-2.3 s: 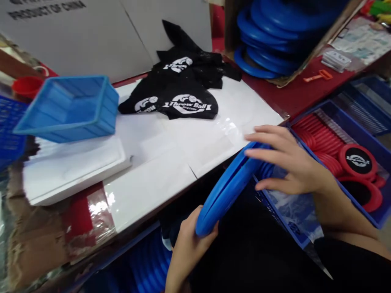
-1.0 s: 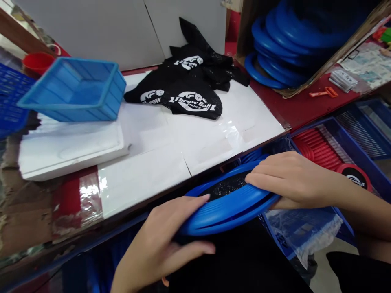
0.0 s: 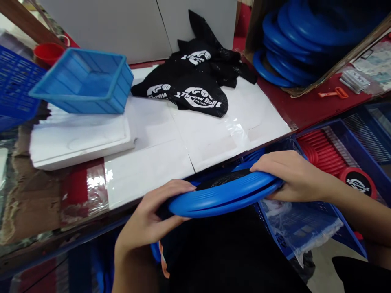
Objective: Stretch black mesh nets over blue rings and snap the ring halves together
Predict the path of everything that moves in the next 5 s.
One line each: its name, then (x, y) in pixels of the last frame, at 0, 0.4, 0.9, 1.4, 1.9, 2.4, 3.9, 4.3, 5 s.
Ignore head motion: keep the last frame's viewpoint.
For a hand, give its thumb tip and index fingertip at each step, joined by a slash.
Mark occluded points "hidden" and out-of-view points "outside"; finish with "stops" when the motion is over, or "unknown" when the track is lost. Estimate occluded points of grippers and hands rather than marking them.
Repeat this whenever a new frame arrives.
blue ring disc with black Throw Ball mesh: (225, 192) (232, 190) (234, 189) (235, 194) (231, 194) (228, 194) (227, 194) (224, 195) (234, 194)
left hand: (193, 213)/(199, 190) (227, 209)/(234, 182) (228, 210)/(229, 181) (220, 203)/(228, 188) (211, 211)/(215, 191) (204, 221)/(206, 194) (220, 213)/(226, 191) (202, 217)/(204, 189) (228, 208)/(235, 190)
right hand: (258, 186)/(248, 175) (250, 192)/(245, 178) (251, 190)/(244, 176) (251, 194)/(249, 182) (247, 193)/(244, 180) (252, 198)/(248, 182) (239, 216)/(240, 188) (251, 194)/(244, 184) (244, 210)/(246, 187)

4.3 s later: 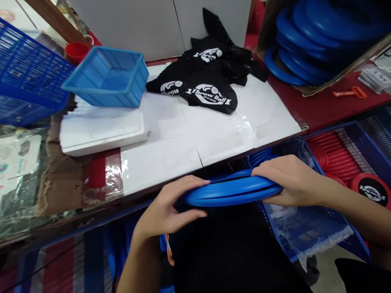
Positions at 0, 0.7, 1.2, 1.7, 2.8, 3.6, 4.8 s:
blue ring disc with black Throw Ball mesh: (231, 189) (241, 188) (238, 186) (228, 198) (236, 188) (234, 189) (227, 186)
left hand: (209, 208)/(212, 182) (234, 201)/(242, 184) (206, 196)/(214, 181) (212, 216)/(216, 189) (215, 212)/(221, 186) (227, 208)/(229, 180) (206, 203)/(206, 183)
right hand: (258, 190)/(251, 180) (251, 205)/(253, 183) (259, 198)/(253, 175) (249, 206)/(238, 187) (258, 197)/(248, 175) (251, 201)/(242, 182) (250, 195)/(241, 174)

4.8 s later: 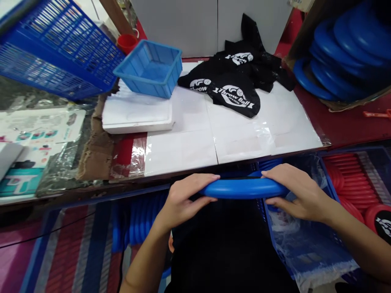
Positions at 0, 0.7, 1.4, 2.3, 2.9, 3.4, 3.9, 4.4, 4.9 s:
blue ring disc with black Throw Ball mesh: (243, 186) (248, 201) (245, 179) (233, 163) (232, 177) (233, 179) (234, 173) (233, 173) (233, 170)
left hand: (220, 198)/(224, 180) (231, 211)/(237, 194) (237, 187)/(238, 169) (228, 180)/(220, 158) (226, 193)/(229, 166) (226, 193)/(231, 168) (224, 186)/(229, 165) (227, 190)/(229, 166) (217, 181)/(217, 165)
right hand: (265, 199)/(259, 177) (259, 222)/(260, 195) (249, 188)/(251, 168) (244, 173)/(240, 152) (242, 187)/(236, 165) (242, 189)/(234, 168) (245, 183)/(241, 161) (244, 183)/(248, 167) (257, 176)/(259, 166)

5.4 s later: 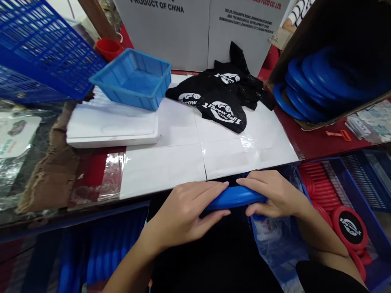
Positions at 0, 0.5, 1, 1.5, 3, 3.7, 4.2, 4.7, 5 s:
blue ring disc with black Throw Ball mesh: (233, 195) (232, 196) (221, 194) (231, 199) (221, 159) (244, 145) (240, 167) (245, 153) (244, 152)
left hand: (229, 209)/(230, 186) (224, 206)/(228, 190) (193, 216)/(195, 191) (227, 207)/(229, 186) (195, 195)/(171, 177) (185, 160)/(176, 151) (228, 196)/(197, 176) (218, 178)/(230, 154) (226, 178)/(242, 153)
right hand: (244, 216)/(237, 184) (236, 208)/(233, 190) (248, 194)/(243, 186) (239, 210)/(234, 186) (250, 141)/(243, 143) (282, 123)/(267, 122) (300, 136)/(293, 127) (281, 170)/(283, 152) (265, 175)/(267, 152)

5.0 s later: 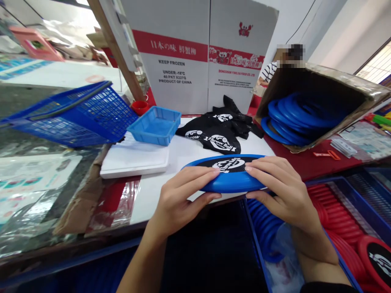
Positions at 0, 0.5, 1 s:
blue ring disc with black Throw Ball mesh: (229, 172) (223, 182) (194, 230)
left hand: (218, 192)/(226, 172) (221, 214)/(220, 192) outside/(145, 286)
right hand: (247, 189)/(242, 170) (248, 209)/(243, 188) outside

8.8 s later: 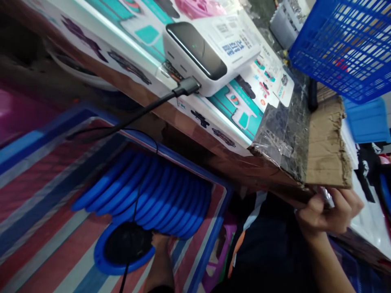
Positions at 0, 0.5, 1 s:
blue ring disc with black mesh: (125, 247) (100, 266) (114, 176)
left hand: (175, 224)/(170, 220) (144, 268)/(145, 260) (93, 204)/(100, 199)
right hand: (316, 192)/(329, 183) (307, 193)/(314, 184) (300, 193)/(308, 186)

